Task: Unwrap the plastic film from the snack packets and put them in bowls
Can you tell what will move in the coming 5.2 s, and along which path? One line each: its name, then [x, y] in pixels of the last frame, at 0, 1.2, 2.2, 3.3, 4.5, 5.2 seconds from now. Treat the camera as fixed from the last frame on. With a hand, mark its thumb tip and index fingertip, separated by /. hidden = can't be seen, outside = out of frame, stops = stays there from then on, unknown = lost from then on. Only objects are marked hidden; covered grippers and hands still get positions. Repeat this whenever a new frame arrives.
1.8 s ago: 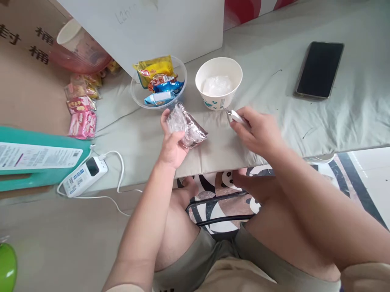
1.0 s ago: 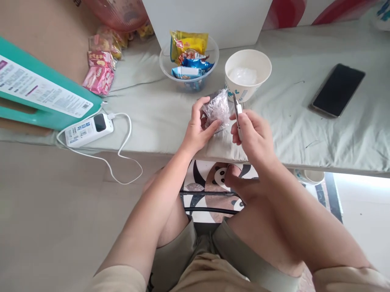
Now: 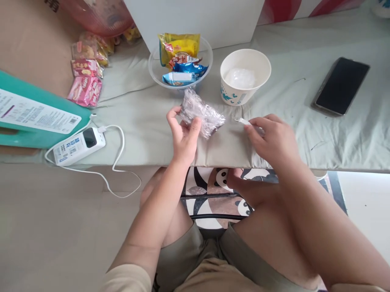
brown snack packets: [202, 116] [220, 135] [215, 133] [232, 115] [211, 62] [158, 66]
clear plastic film: [199, 112] [200, 128] [215, 129] [168, 119] [152, 117] [143, 115]
white utility knife: [251, 125] [267, 126] stops
left hand: [198, 119]/[185, 110] [180, 116]/[175, 124] [190, 118]/[190, 126] [91, 101]/[100, 106] [96, 104]/[92, 114] [95, 95]/[94, 109]
right hand: [246, 127]/[245, 131] [240, 134]/[227, 131] [221, 157]/[215, 156] [241, 108]/[226, 109] [207, 69]/[205, 40] [129, 53]/[139, 41]

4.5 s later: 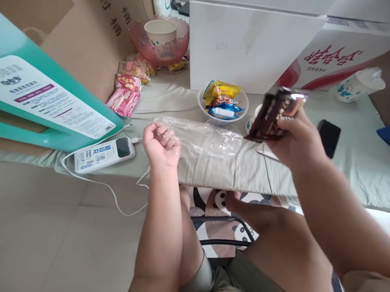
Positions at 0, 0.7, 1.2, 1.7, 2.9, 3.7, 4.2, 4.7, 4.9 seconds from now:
brown snack packets: [275, 115] [215, 100] stops
clear plastic film: [202, 139] [200, 137] [213, 163] [255, 157] [228, 157] [230, 156] [245, 145] [242, 155] [242, 154]
left hand: [158, 120]/[156, 128] [163, 113]/[161, 125] [206, 131]/[197, 142] [211, 125]/[218, 135] [217, 128]/[206, 132] [208, 141]/[204, 138] [205, 140]/[200, 141] [204, 132]/[202, 144] [210, 142]/[203, 137]
right hand: [272, 119]/[271, 101] [191, 87]/[198, 79] [225, 163]/[223, 145] [283, 139]/[267, 144] [253, 162]/[248, 156] [265, 151]/[262, 144] [282, 142]/[283, 147] [288, 139]/[277, 153] [270, 152]/[271, 144]

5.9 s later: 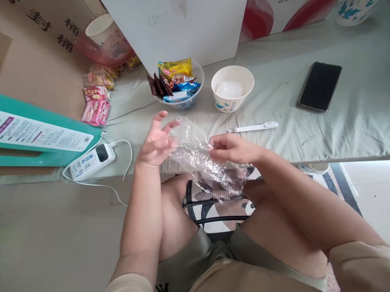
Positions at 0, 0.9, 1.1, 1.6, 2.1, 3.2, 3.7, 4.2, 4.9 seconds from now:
clear plastic film: [204, 161] [208, 138] [209, 138] [216, 133] [219, 134] [209, 132] [211, 146] [203, 152] [209, 138]
left hand: [170, 143]/[164, 116] [208, 138]/[193, 124] [207, 137]/[187, 122] [190, 127]/[198, 128] [202, 139]/[196, 121] [193, 134]/[190, 135] [184, 126]/[193, 137] [182, 143]/[174, 131] [186, 133]/[189, 131]
right hand: [210, 159]/[213, 156] [219, 136]/[223, 134] [220, 135]/[225, 134] [224, 128]/[234, 127] [229, 126]/[239, 126] [225, 132]/[221, 133] [229, 118]/[226, 123] [211, 143]/[208, 134] [222, 126]/[221, 125]

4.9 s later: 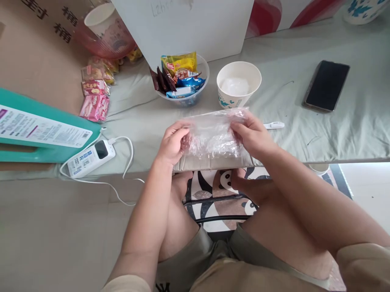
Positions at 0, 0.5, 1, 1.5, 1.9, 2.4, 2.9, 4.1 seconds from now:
clear plastic film: [213, 135] [212, 142] [209, 132] [221, 141] [219, 135] [216, 135] [186, 123] [239, 87]
left hand: [190, 130]/[192, 128] [195, 128]/[189, 117] [192, 133]/[188, 120] [219, 147]/[217, 143] [210, 136]/[208, 135] [211, 139]/[202, 127] [189, 131]/[177, 124] [245, 83]/[244, 84]
right hand: [227, 124]/[226, 123] [232, 119]/[227, 138] [227, 136]/[229, 133] [232, 125]/[231, 111] [219, 141]/[220, 136] [219, 139]/[223, 126] [247, 109]/[247, 112] [298, 98]/[317, 87]

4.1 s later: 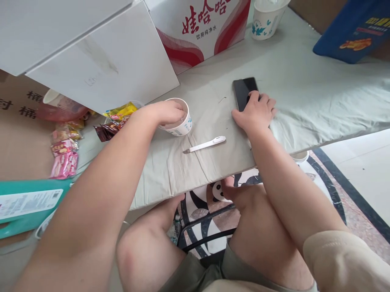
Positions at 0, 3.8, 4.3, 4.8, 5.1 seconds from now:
clear plastic film: [175, 122] [167, 121] stops
black smartphone: [247, 96] [245, 104] stops
right hand: [236, 112]/[249, 98] [174, 219]/[184, 214] [173, 220]/[182, 215] [169, 221]/[179, 216] [168, 222]/[178, 216]

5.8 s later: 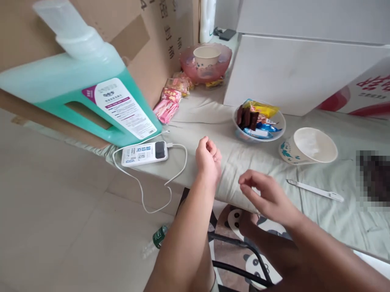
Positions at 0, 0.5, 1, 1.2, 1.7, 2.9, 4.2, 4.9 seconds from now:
white utility knife: [316, 191] [316, 191] [316, 191] [316, 191] [316, 191] [291, 179] [323, 176] [323, 176]
pink snack packets wrapped in film: [166, 110] [167, 111] [199, 103] [253, 154] [253, 155] [262, 158] [255, 180] [263, 166]
left hand: [208, 136]/[210, 148] [190, 139]/[188, 148] [179, 139]/[180, 148] [215, 139]/[213, 142] [262, 150]/[245, 142] [265, 162]/[253, 143] [234, 150]/[231, 152] [240, 159]/[240, 146]
right hand: [238, 182]/[237, 187] [166, 114]/[171, 103] [197, 115]/[208, 85] [253, 157]/[280, 137] [302, 182]/[296, 169] [277, 179]/[271, 193] [274, 190]/[260, 182] [294, 178]/[289, 164]

